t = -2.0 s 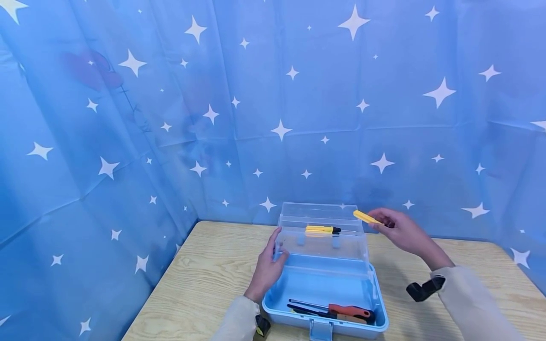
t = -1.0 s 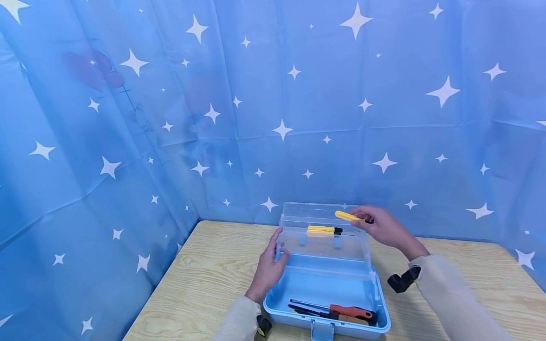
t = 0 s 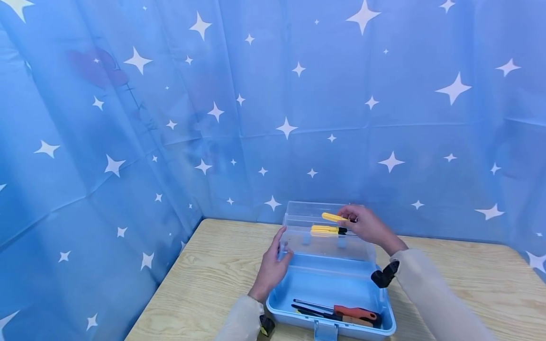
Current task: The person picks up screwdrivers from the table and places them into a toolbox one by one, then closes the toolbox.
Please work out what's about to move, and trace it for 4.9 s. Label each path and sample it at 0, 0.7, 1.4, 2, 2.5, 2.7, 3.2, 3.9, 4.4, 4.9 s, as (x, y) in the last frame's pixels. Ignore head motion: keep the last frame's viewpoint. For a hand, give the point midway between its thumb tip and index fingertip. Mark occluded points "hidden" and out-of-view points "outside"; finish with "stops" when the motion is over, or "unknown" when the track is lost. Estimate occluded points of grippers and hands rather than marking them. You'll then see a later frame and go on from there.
right hand: (344, 221) (338, 224) (338, 225) (338, 223) (339, 222) (339, 222) (339, 224) (377, 212) (386, 227) (383, 227)

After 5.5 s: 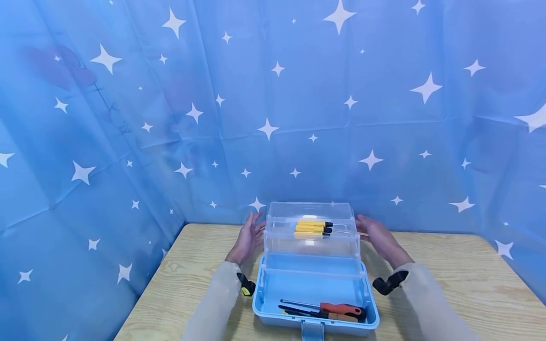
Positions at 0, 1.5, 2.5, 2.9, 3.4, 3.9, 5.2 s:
left hand: (263, 213) (262, 205) (260, 205) (259, 209) (258, 212) (257, 220) (255, 246)
right hand: (363, 216) (369, 205) (374, 204) (377, 212) (382, 217) (386, 226) (392, 255)

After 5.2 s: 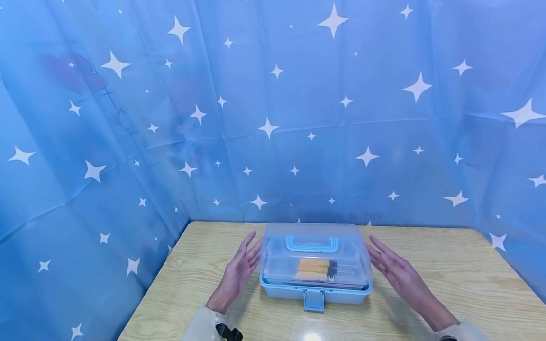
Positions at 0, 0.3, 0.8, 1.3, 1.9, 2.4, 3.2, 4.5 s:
left hand: (256, 239) (255, 242) (256, 245) (267, 242) (304, 239) (311, 242) (310, 243) unknown
right hand: (386, 246) (386, 250) (386, 254) (374, 249) (334, 252) (319, 262) (316, 272) (315, 313)

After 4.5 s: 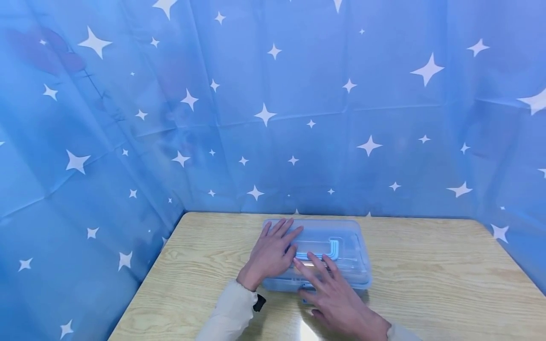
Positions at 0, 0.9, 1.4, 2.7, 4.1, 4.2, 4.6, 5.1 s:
right hand: (313, 309) (315, 303) (314, 282) (316, 283) (312, 284) (313, 282) (317, 277) (317, 277)

